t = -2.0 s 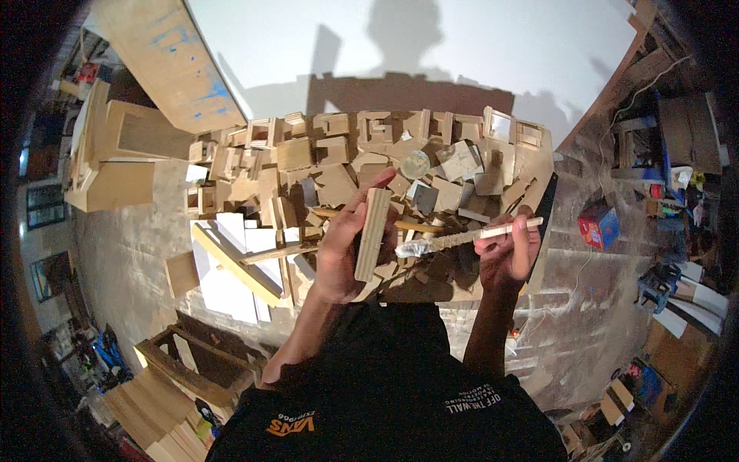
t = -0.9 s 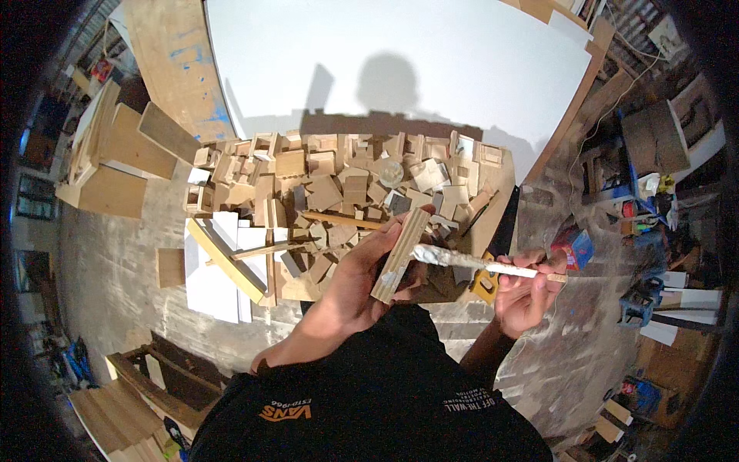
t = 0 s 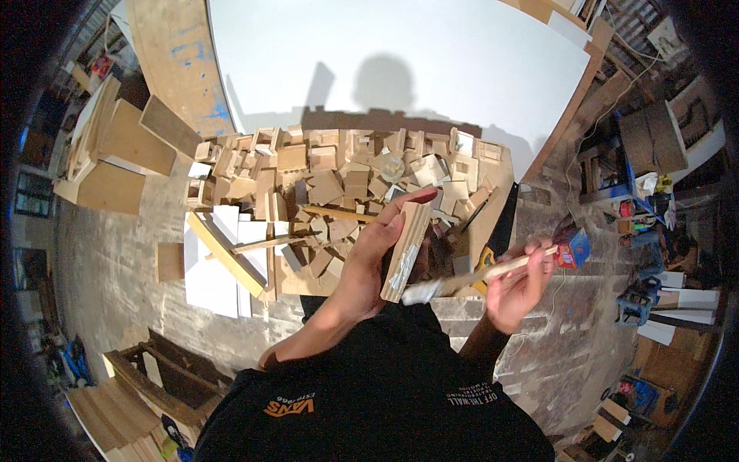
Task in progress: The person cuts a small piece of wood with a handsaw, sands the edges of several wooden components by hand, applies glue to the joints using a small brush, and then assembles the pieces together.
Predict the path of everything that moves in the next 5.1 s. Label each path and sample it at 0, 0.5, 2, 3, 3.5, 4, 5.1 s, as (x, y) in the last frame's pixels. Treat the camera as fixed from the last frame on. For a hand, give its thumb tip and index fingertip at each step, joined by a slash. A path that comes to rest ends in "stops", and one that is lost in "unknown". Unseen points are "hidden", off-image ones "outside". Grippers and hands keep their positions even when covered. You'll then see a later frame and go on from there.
plywood block: (405, 252) (408, 262) (348, 270) (216, 281) (212, 280) (212, 281) (217, 275)
glue brush stick with white wrapped tip: (479, 274) (476, 270) (445, 242) (308, 283) (306, 256) (292, 266) (295, 288)
left hand: (399, 215)/(430, 195) (404, 222)/(432, 203) (333, 240)/(365, 210) (193, 276)/(228, 227) (188, 275)/(227, 224) (187, 269)/(222, 226) (199, 273)/(228, 253)
right hand: (540, 254)/(538, 239) (538, 254)/(534, 240) (500, 232)/(491, 226) (346, 254)/(344, 245) (353, 237)/(351, 234) (327, 245)/(329, 250) (343, 305)/(347, 290)

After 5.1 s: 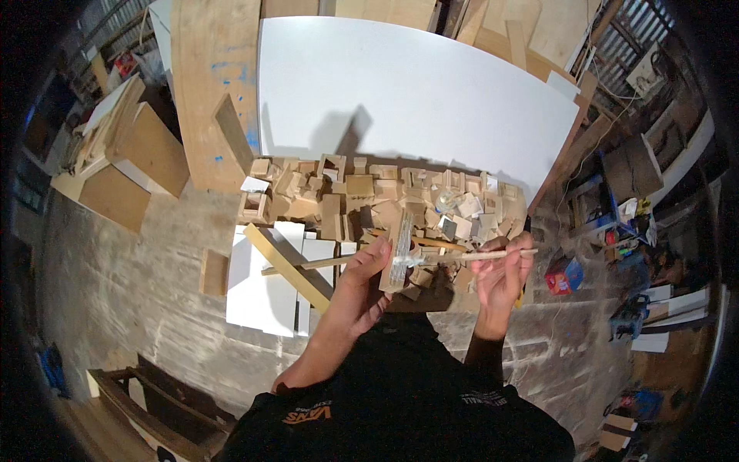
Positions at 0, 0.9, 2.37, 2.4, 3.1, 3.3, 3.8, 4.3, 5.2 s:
plywood block: (397, 251) (413, 258) (408, 268) (408, 267) (404, 262) (405, 261) (422, 269) (428, 280) (426, 304)
glue brush stick with white wrapped tip: (468, 256) (460, 297) (467, 239) (469, 238) (452, 274) (453, 292) (470, 293) (472, 266) (487, 278)
left hand: (386, 245)/(404, 233) (401, 252)/(420, 245) (400, 257)/(416, 247) (399, 257)/(416, 248) (394, 250)/(408, 243) (395, 251)/(411, 243) (411, 263)/(426, 254) (420, 274)/(430, 268) (419, 297)/(431, 286)
right hand: (518, 252)/(509, 248) (506, 282)/(502, 276) (507, 248)/(506, 244) (509, 246)/(509, 243) (493, 272)/(493, 267) (498, 281)/(497, 274) (515, 283)/(512, 277) (517, 272)/(513, 268) (525, 293)/(525, 287)

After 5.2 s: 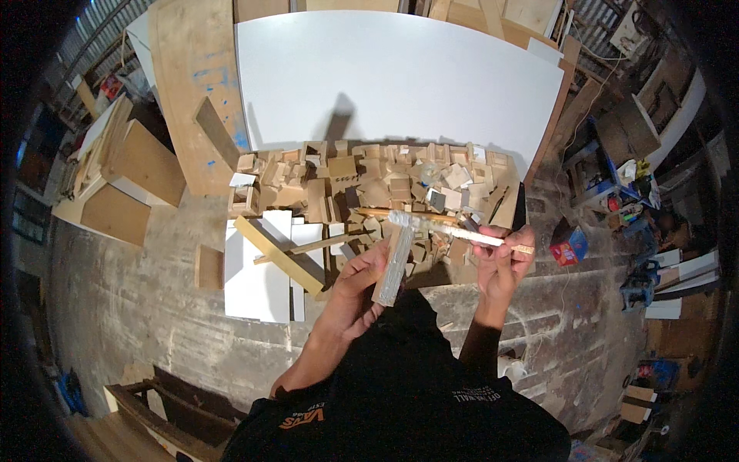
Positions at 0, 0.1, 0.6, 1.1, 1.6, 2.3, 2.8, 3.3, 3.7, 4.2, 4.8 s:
plywood block: (394, 263) (388, 266) (386, 255) (393, 260) (395, 246) (383, 235) (378, 230) (384, 218) (387, 230) (387, 232) (408, 239)
glue brush stick with white wrapped tip: (461, 233) (455, 244) (457, 273) (449, 255) (449, 248) (450, 223) (454, 233) (426, 238) (416, 231) (416, 226) (431, 242)
left hand: (382, 254)/(400, 246) (375, 256)/(396, 249) (373, 246)/(392, 230) (384, 247)/(402, 242) (382, 236)/(401, 233) (383, 231)/(359, 203) (377, 226)/(353, 198) (376, 228)/(352, 198) (370, 236)/(367, 217) (366, 235)/(373, 220) (396, 231)/(396, 202)
right hand: (505, 245)/(505, 240) (502, 250)/(503, 245) (500, 264)/(499, 252) (487, 247)/(488, 234) (483, 245)/(483, 236) (475, 229)/(475, 222) (484, 229)/(484, 221) (475, 241)/(475, 236) (461, 240)/(462, 234) (469, 213)/(468, 215) (465, 209)/(472, 217)

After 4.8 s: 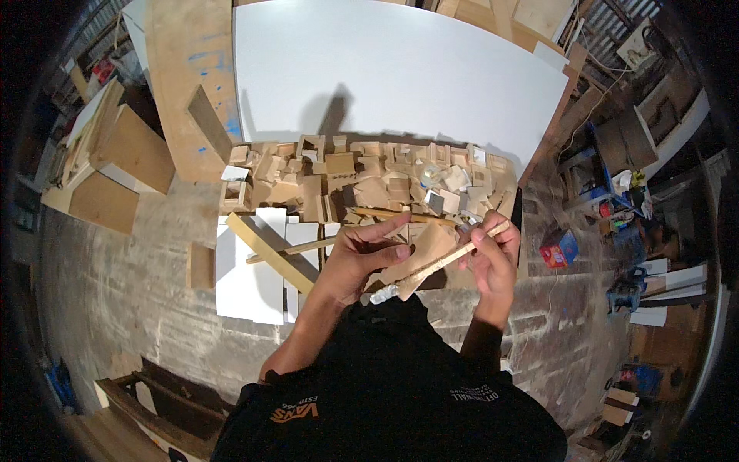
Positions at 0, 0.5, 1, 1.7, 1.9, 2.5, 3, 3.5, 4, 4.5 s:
plywood block: (418, 259) (414, 249) (399, 242) (403, 246) (398, 244) (396, 232) (415, 232) (432, 222) (378, 220) (357, 230)
glue brush stick with white wrapped tip: (441, 262) (463, 269) (484, 237) (468, 265) (471, 258) (458, 263) (478, 226) (481, 222) (475, 204) (452, 175)
left hand: (407, 251)/(407, 218) (401, 241)/(395, 207) (381, 237)/(394, 218) (384, 248)/(404, 231) (381, 247)/(397, 230) (380, 237)/(395, 224) (402, 236)/(416, 225) (419, 219)/(428, 211) (369, 217)/(373, 211) (349, 228)/(346, 222)
right hand: (478, 231)/(484, 238) (498, 234)/(501, 238) (534, 249)/(528, 251) (513, 278)/(519, 271) (517, 272)/(520, 267) (502, 266)/(504, 263) (514, 238)/(514, 240) (515, 228)/(516, 228) (497, 206)/(498, 208) (457, 173)/(462, 173)

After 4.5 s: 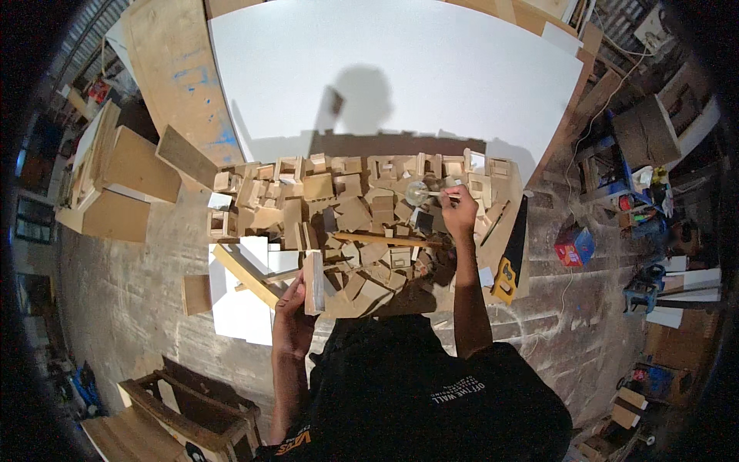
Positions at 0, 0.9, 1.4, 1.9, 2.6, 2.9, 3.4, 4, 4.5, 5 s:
plywood block: (313, 282) (304, 284) (295, 286) (298, 290) (316, 298) (307, 305) (314, 307) (321, 307) (351, 283) (374, 246)
small pale wooden panel: (369, 296) (369, 296) (372, 298) (375, 295) (298, 371) (304, 375) (328, 360) (313, 349) (385, 302) (423, 273)
left hand: (299, 286)/(307, 269) (292, 290)/(300, 270) (281, 290)/(285, 270) (287, 294)/(290, 272) (302, 297)/(318, 273) (292, 307)/(315, 284) (299, 307)/(322, 281) (300, 308)/(321, 271) (326, 297)/(345, 250) (361, 291)/(365, 221)
right hand: (444, 193)/(450, 193) (439, 216)/(453, 210) (377, 294)/(381, 275) (387, 277)/(387, 265) (358, 331)/(373, 270) (372, 312)/(363, 285) (441, 275)/(383, 271) (410, 283)/(375, 269) (442, 259)/(410, 257) (452, 244)/(431, 241)

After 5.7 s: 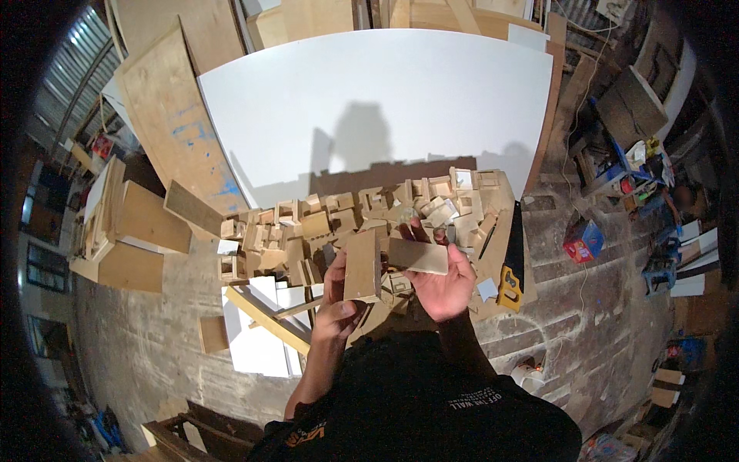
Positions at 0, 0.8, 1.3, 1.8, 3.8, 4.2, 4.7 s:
plywood block: (363, 266) (366, 266) (373, 265) (383, 268) (393, 261) (397, 259) (401, 267)
small pale wooden panel: (418, 256) (424, 270) (428, 275) (427, 263) (424, 251) (425, 251) (431, 258)
left hand: (351, 307)/(353, 242) (341, 302)/(355, 245) (354, 304)/(374, 239) (375, 303)/(372, 233) (387, 290)/(388, 225) (388, 287)/(390, 220) (366, 264)/(385, 215)
right hand: (455, 247)/(440, 233) (465, 293)/(420, 241) (463, 295)/(422, 235) (414, 312)/(433, 216) (404, 297)/(429, 216) (411, 298)/(433, 213) (415, 321)/(440, 216)

